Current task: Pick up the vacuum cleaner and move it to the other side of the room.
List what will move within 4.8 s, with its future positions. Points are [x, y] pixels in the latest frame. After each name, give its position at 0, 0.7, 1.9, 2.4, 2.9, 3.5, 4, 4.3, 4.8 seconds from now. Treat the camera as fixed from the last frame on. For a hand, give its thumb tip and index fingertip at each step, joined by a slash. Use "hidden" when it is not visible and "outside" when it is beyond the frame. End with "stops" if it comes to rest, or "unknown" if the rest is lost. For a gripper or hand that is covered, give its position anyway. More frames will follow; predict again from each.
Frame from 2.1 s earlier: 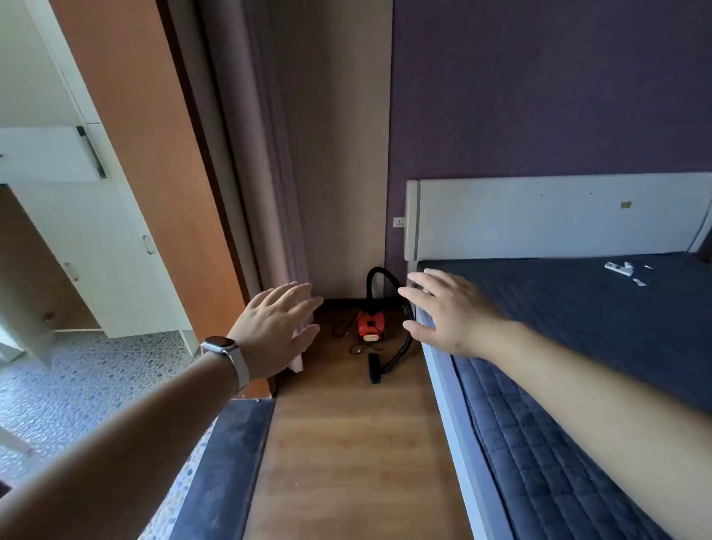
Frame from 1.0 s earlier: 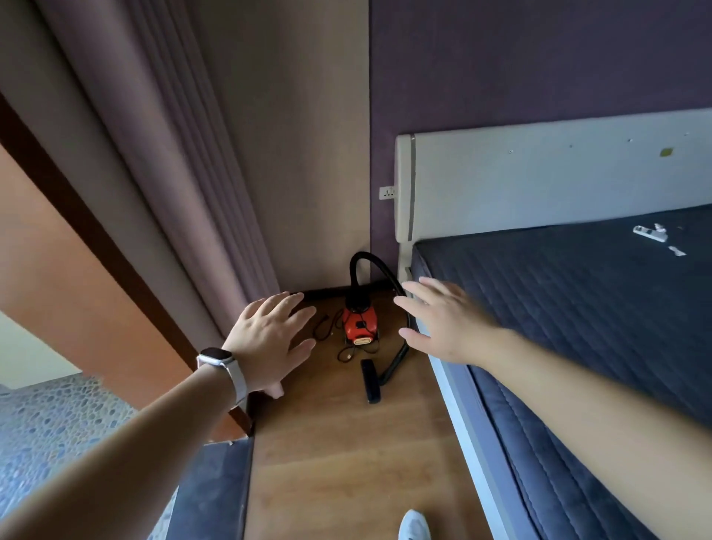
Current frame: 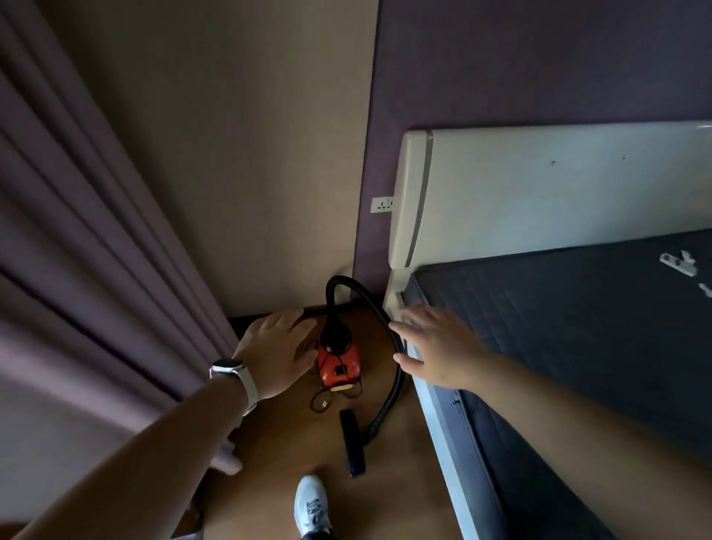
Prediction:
black power cord with plug: hidden hidden [307, 334] [307, 334] [309, 329] [316, 317] [317, 317] [317, 316] [309, 320]
left hand: [317, 348]/[311, 318] [342, 289]/[329, 286] [345, 356]/[324, 351] [336, 370]/[322, 369] [329, 353]/[329, 360] [348, 305]/[351, 308] [348, 293]/[349, 296] [342, 323]/[339, 307] [343, 332]/[330, 322]
right hand: [397, 356]/[397, 330] [394, 285]/[395, 274] [375, 328]/[382, 320] [384, 348]/[389, 346] [380, 346]/[385, 344] [372, 337]/[378, 344] [374, 347]/[379, 342] [373, 334]/[376, 340] [376, 324]/[382, 334]

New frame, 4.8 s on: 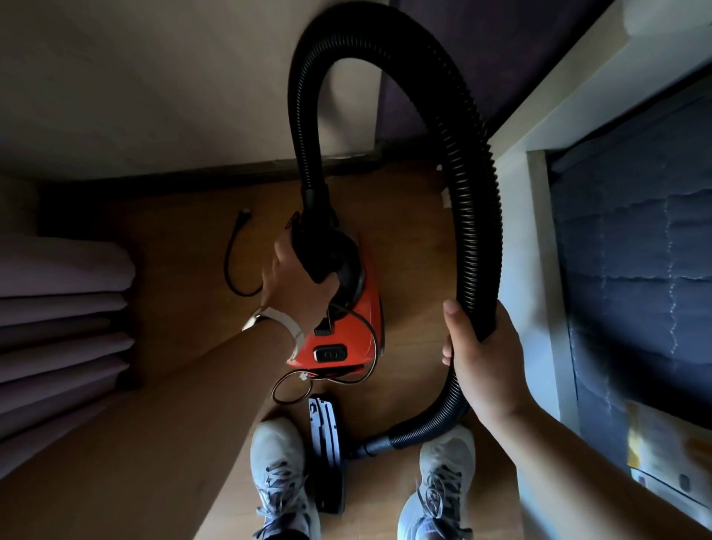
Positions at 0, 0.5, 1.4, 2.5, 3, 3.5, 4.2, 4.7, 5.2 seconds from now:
red vacuum cleaner with black hose: [334, 301] [334, 309] outside hidden hidden hidden hidden hidden hidden
left hand: [334, 275]/[296, 237] [333, 282]/[332, 279] [221, 332]/[223, 300] unknown
right hand: [448, 298]/[457, 317] [466, 320]/[447, 338] unknown

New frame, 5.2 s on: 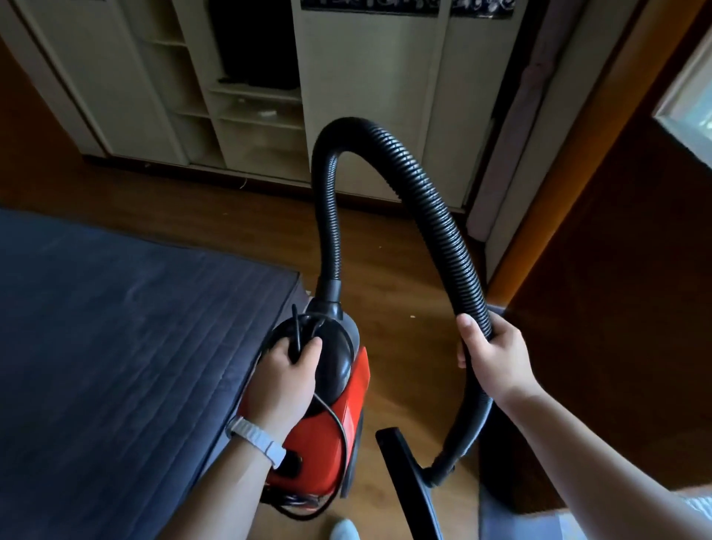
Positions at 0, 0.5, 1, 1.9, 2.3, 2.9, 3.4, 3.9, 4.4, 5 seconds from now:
red vacuum cleaner with black hose: [315, 406] [366, 302] [407, 221] [327, 147] [310, 129] [296, 101] [247, 100] [198, 96] [154, 95] [102, 93]
left hand: [312, 334]/[312, 350] [364, 256]/[362, 270] [396, 198]/[395, 209] [326, 132]/[327, 136] [305, 116]/[306, 121] [281, 90]/[283, 88] [237, 90]/[238, 90] [188, 88]/[189, 88] [141, 93]/[143, 92] [85, 91]/[88, 90]
right hand: [457, 317]/[463, 336] [464, 243]/[469, 259] [474, 180]/[479, 197] [377, 112]/[380, 124] [347, 92]/[353, 107] [314, 81]/[319, 87] [269, 73]/[273, 82] [215, 63]/[222, 75] [162, 68]/[170, 76] [103, 64]/[112, 70]

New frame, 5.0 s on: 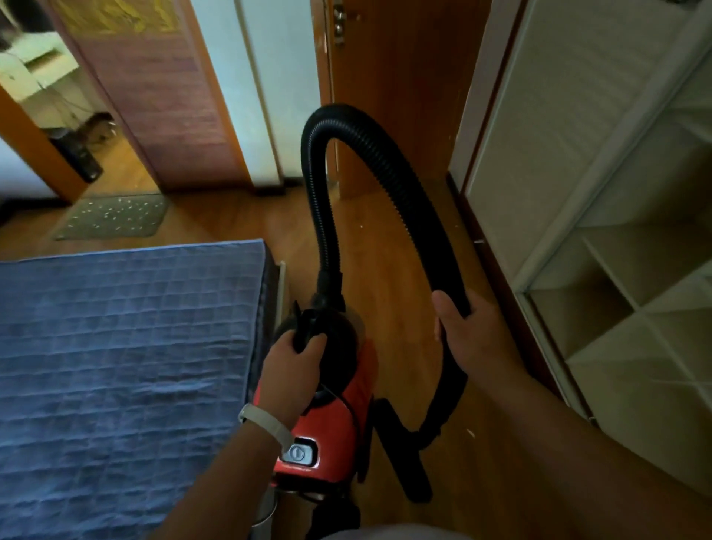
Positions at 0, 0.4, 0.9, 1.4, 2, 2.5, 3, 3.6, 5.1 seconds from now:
red vacuum cleaner with black hose: [323, 399] [277, 268] [300, 196] [325, 131] [271, 97] [247, 81] [231, 65] [176, 74] [27, 65]
left hand: [321, 334]/[320, 344] [285, 228]/[284, 233] [296, 171]/[297, 175] [314, 107]/[313, 117] [271, 81]/[272, 85] [242, 73]/[243, 76] [213, 56]/[216, 61] [157, 69]/[159, 72] outside/[4, 72]
right hand: [435, 294]/[441, 321] [374, 191]/[381, 219] [368, 137]/[373, 167] [369, 88]/[373, 109] [318, 64]/[324, 78] [282, 38]/[291, 57] [249, 37]/[254, 44] [183, 36]/[196, 53] [12, 28]/[27, 44]

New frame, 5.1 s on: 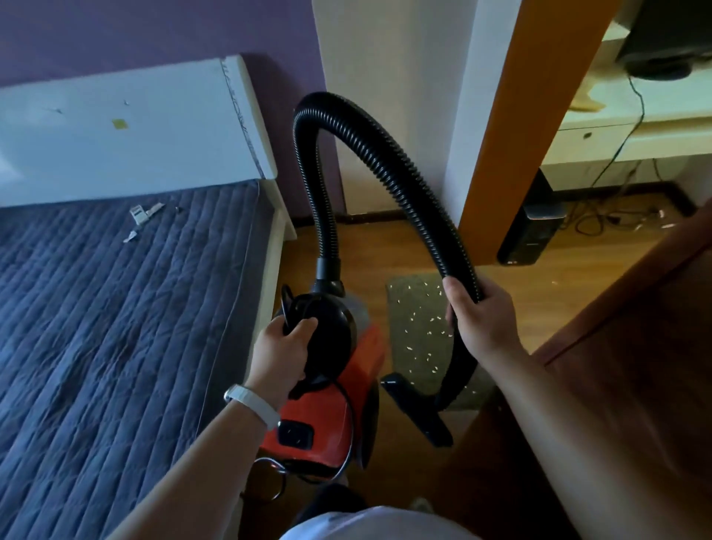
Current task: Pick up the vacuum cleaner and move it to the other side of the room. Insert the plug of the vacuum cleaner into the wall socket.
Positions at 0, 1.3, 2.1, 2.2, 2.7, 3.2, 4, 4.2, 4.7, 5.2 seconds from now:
red vacuum cleaner with black hose: [323, 384] [272, 196] [311, 148] [313, 148] [325, 173] [345, 215] [369, 232] stops
left hand: [312, 316]/[312, 327] [268, 149]/[268, 157] [323, 108]/[321, 114] [325, 110]/[324, 113] [341, 152]/[338, 156] [357, 197]/[354, 199] [382, 215]/[378, 218] [383, 217]/[380, 220] [378, 219]/[378, 215] [348, 222]/[348, 220]
right hand: [447, 282]/[447, 308] [330, 115]/[334, 134] [377, 89]/[373, 98] [379, 92]/[376, 100] [396, 143]/[390, 151] [401, 198]/[396, 208] [405, 219]/[405, 227] [406, 222]/[406, 229] [403, 215]/[418, 212] [369, 218]/[372, 212]

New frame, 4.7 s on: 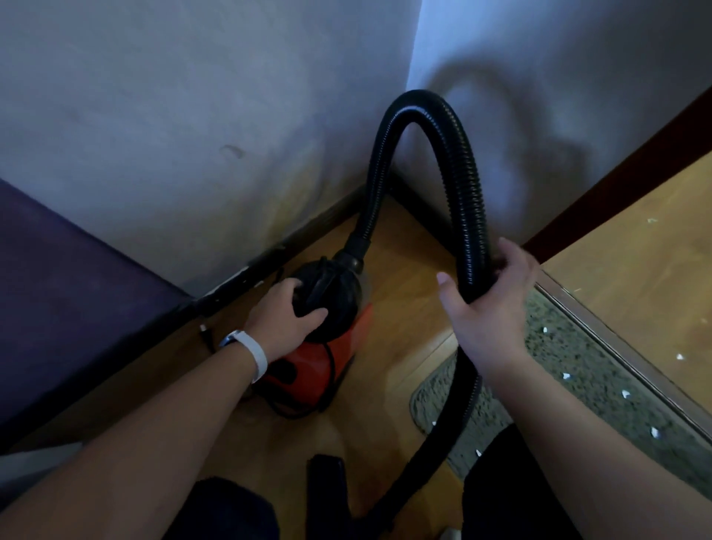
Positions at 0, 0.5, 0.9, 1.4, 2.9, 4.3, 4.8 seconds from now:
black power cord with plug: [207, 336] [207, 336] [207, 336] [204, 337] [102, 330] [68, 241] outside
left hand: [326, 307]/[305, 284] [222, 356]/[214, 341] [224, 383]/[221, 369] [237, 383]/[240, 377] [148, 366]/[136, 368] [136, 311]/[130, 308] outside
right hand: [440, 276]/[493, 242] [305, 330]/[300, 303] [278, 348]/[295, 320] [276, 343]/[302, 323] [282, 345]/[297, 318] [194, 309]/[210, 291] outside

